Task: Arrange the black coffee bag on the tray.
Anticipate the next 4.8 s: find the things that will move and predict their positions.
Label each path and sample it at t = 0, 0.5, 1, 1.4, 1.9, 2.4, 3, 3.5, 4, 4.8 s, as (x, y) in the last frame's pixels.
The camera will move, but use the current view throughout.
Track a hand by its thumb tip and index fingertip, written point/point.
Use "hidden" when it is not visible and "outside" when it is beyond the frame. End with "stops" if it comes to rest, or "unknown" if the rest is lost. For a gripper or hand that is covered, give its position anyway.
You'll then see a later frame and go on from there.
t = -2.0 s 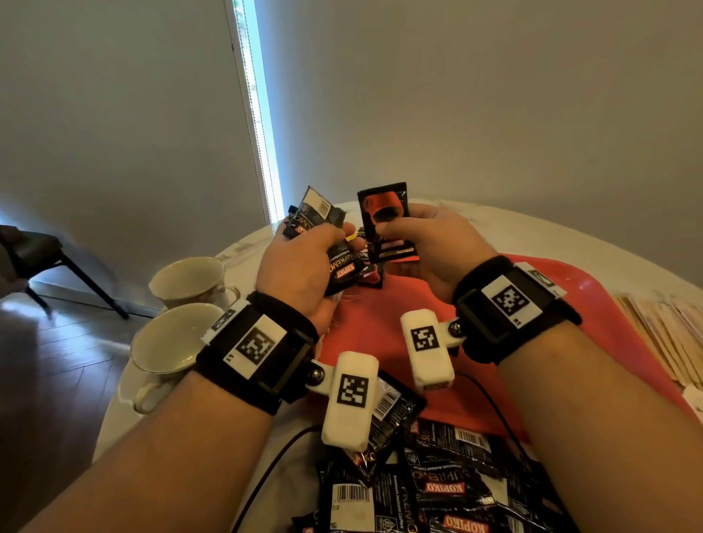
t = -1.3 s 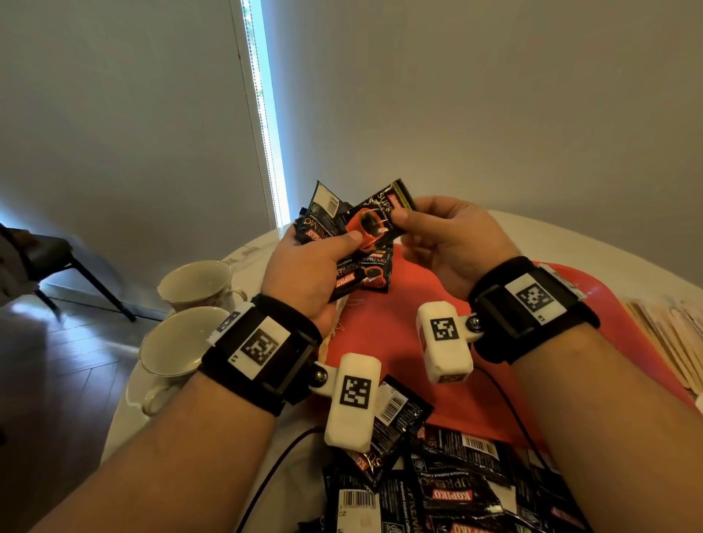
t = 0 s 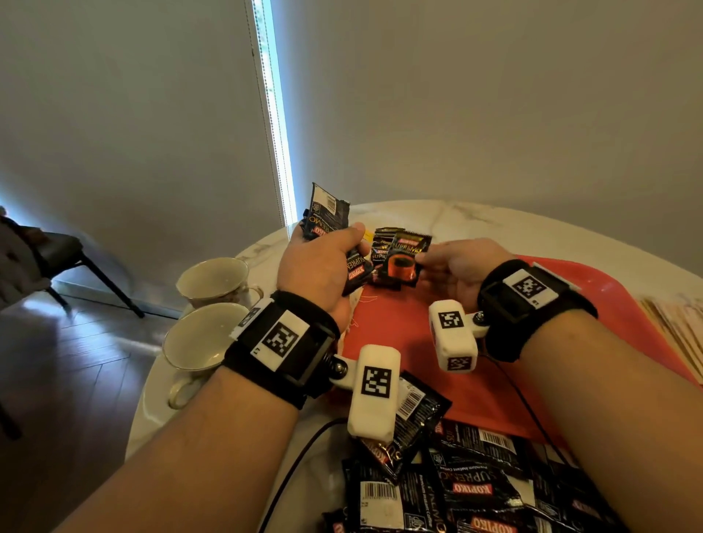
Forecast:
black Kopiko coffee sachet: (406, 258) (385, 275) (381, 279) (383, 281) (385, 285) (385, 285) (385, 285) (385, 285) hidden hidden
black Kopiko coffee sachet: (327, 211) (326, 209) (328, 210) (379, 214) (387, 212) (394, 228) (402, 224) (407, 238) (386, 284) (377, 292)
small bunch of black coffee sachets: (336, 244) (334, 241) (336, 244) (371, 256) (349, 252) (352, 239) (354, 242) (338, 248) (335, 244) (350, 253)
left hand: (359, 231)/(348, 225) (357, 227)/(340, 221) (361, 228)/(345, 221) (398, 247)/(399, 243) (361, 190)/(363, 218) (388, 224)/(379, 223) (400, 244)/(372, 215) (346, 202)/(344, 218) (335, 196)/(336, 211) (341, 221)/(347, 228)
right hand: (417, 265)/(417, 261) (401, 275)/(405, 280) (398, 275)/(401, 280) (407, 202)/(402, 225) (404, 224)/(403, 210) (390, 239)/(391, 208) (415, 185)/(411, 205) (419, 252)/(423, 249) (403, 295)/(403, 294) (401, 254)/(409, 258)

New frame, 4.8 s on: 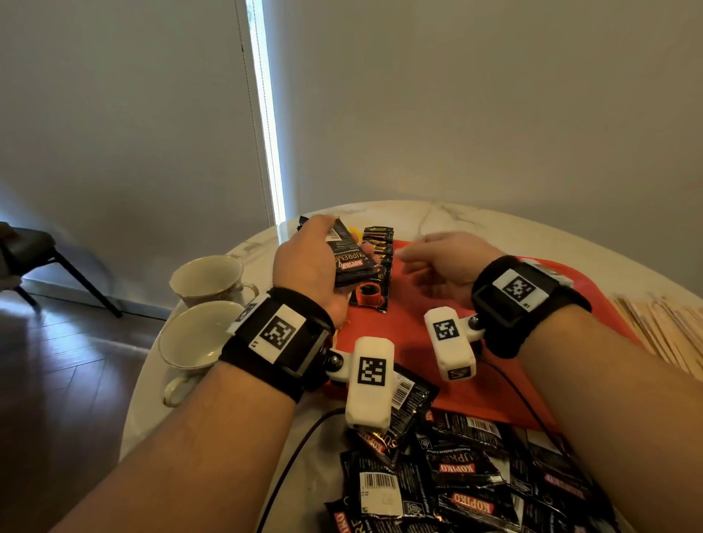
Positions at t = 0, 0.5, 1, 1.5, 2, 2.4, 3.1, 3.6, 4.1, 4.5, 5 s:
black Kopiko coffee sachet: hidden (371, 232) (392, 210) (399, 211) (378, 207) (387, 289) (366, 301) (372, 302) stops
black Kopiko coffee sachet: hidden hidden hidden hidden hidden hidden hidden hidden (376, 233) (386, 222) (397, 221)
small bunch of black coffee sachets: (345, 252) (339, 251) (343, 248) (345, 246) (337, 246) (330, 239) (331, 242) (345, 250) (343, 247) (347, 248) (341, 244)
left hand: (337, 220)/(341, 227) (357, 227)/(347, 225) (372, 197)/(356, 210) (372, 232)/(359, 212) (359, 226)/(346, 211) (348, 245)/(340, 209) (344, 245)/(337, 208) (353, 245)/(350, 228) (368, 232)/(362, 226) (373, 220)/(365, 222) (371, 237)/(357, 216)
right hand: (394, 254)/(401, 257) (396, 234)/(395, 211) (405, 205)/(402, 201) (420, 185)/(416, 185) (384, 218)/(381, 214) (406, 294)/(406, 287) (386, 301)/(389, 304) (388, 281)/(391, 290) (396, 251)/(397, 242) (384, 243)/(376, 243) (421, 210)/(424, 206)

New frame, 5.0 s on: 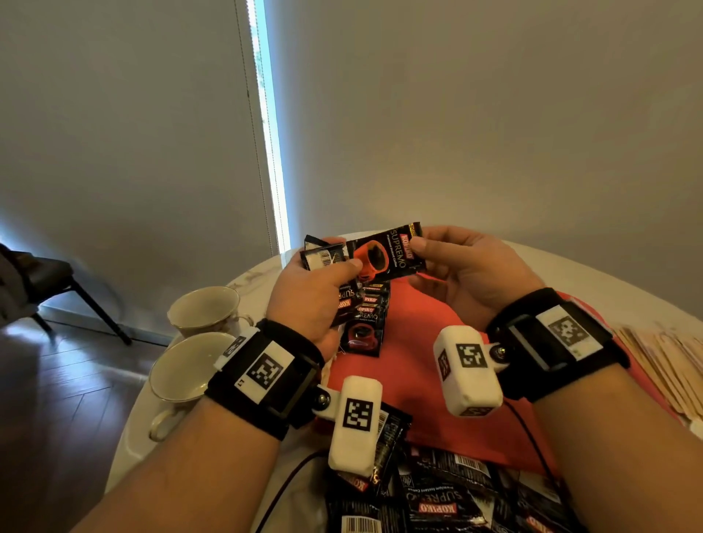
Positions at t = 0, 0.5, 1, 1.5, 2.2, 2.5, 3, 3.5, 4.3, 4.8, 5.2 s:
black Kopiko coffee sachet: (387, 254) (411, 270) (387, 264) (363, 342) (358, 343) (358, 343) (358, 343) (358, 343) (358, 343) hidden hidden
black Kopiko coffee sachet: hidden hidden hidden hidden (339, 278) (351, 267) (374, 270) (391, 252) (384, 276) (361, 347) (354, 351)
small bunch of black coffee sachets: (334, 276) (359, 283) (342, 276) (324, 272) (333, 276) (334, 277) (338, 285) (340, 279) (318, 268) (324, 268) (327, 269)
left hand: (363, 269)/(351, 248) (394, 290)/(391, 257) (378, 277)/(365, 250) (332, 254)/(333, 236) (332, 260)/(340, 246) (348, 256)/(345, 244) (361, 263)/(351, 244) (375, 252)/(363, 239) (334, 257)/(326, 229) (329, 264)/(326, 232) (330, 268)/(329, 235)
right hand: (410, 243)/(413, 239) (426, 230)/(426, 215) (405, 252)/(413, 246) (390, 338)/(390, 331) (384, 305)/(389, 310) (378, 275)/(386, 272) (400, 271)/(379, 264) (407, 225)/(413, 239) (399, 285)/(405, 277) (387, 352)/(386, 348) (377, 352)/(381, 339)

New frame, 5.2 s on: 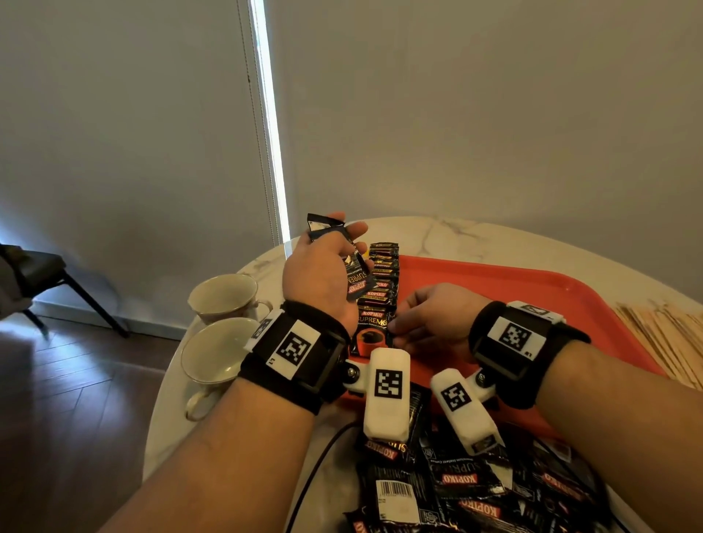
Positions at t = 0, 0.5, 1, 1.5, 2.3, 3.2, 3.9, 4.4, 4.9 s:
black Kopiko coffee sachet: hidden (359, 264) (382, 261) (412, 232) (405, 252) (373, 342) (375, 341) (375, 341) hidden
black Kopiko coffee sachet: hidden hidden hidden (355, 245) (338, 236) (340, 248) (378, 285) (375, 274) (376, 348)
left hand: (347, 254)/(344, 221) (353, 258)/(352, 232) (372, 239)/(374, 228) (393, 249)/(383, 228) (362, 237)/(360, 222) (344, 234)/(355, 223) (379, 265)/(370, 256) (353, 285)/(354, 282) (347, 288)/(349, 313)
right hand: (393, 334)/(396, 321) (405, 283)/(407, 272) (397, 273)/(388, 251) (427, 220)/(438, 220) (420, 255)/(425, 245) (393, 340)/(396, 333) (398, 291)/(397, 278) (399, 260)/(404, 260) (408, 344)/(407, 338)

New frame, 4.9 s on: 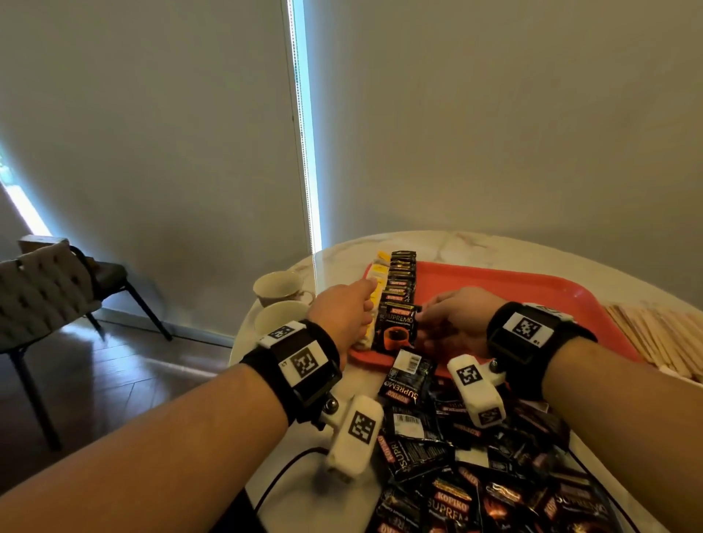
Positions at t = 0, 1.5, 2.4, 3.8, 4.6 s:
large bunch of black coffee sachets: (431, 415) (431, 415) (431, 415) (429, 415) (400, 434)
left hand: (373, 279)/(375, 297) (384, 220)/(381, 236) (380, 231)/(376, 246) (449, 437)/(403, 371) (394, 496)/(384, 409)
right hand: (421, 324)/(420, 320) (432, 249)/(437, 268) (432, 238)/(433, 262) (406, 371)/(395, 350) outside/(373, 405)

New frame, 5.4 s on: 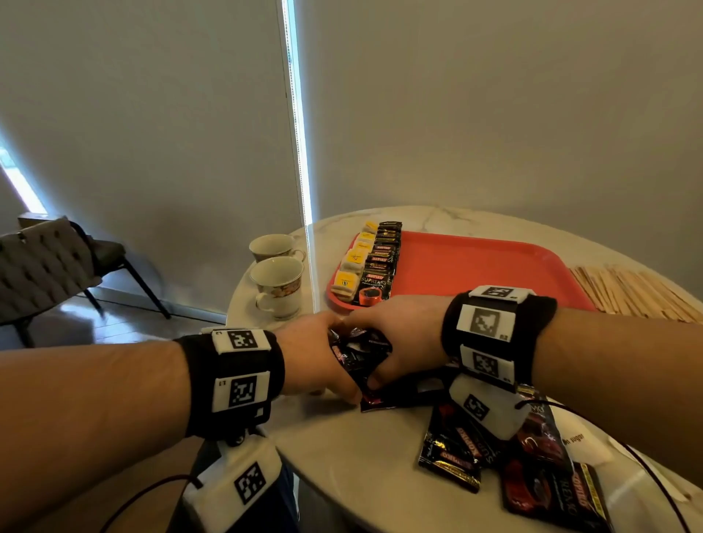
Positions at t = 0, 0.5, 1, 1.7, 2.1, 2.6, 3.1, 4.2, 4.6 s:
large bunch of black coffee sachets: (364, 355) (363, 352) (381, 281) (430, 222) (430, 219) (416, 249) (395, 239) (394, 235) (386, 227)
black Kopiko coffee sachet: hidden hidden (379, 298) (425, 222) (427, 215) (425, 251) (406, 242) (410, 220) (420, 190)
left hand: (359, 402)/(354, 334) (358, 363)/(353, 344) (357, 303)/(333, 289) (432, 267)/(430, 229) (427, 197)/(436, 205) (421, 222)/(431, 218) (401, 221)/(403, 220) (408, 217)/(419, 211) (392, 195)/(398, 202)
right hand: (367, 391)/(334, 328) (378, 380)/(335, 328) (377, 273)/(371, 253) (442, 216)/(451, 192) (443, 213)/(444, 190) (424, 233)/(423, 199) (405, 265)/(408, 210) (410, 252)/(412, 218) (432, 193)/(425, 190)

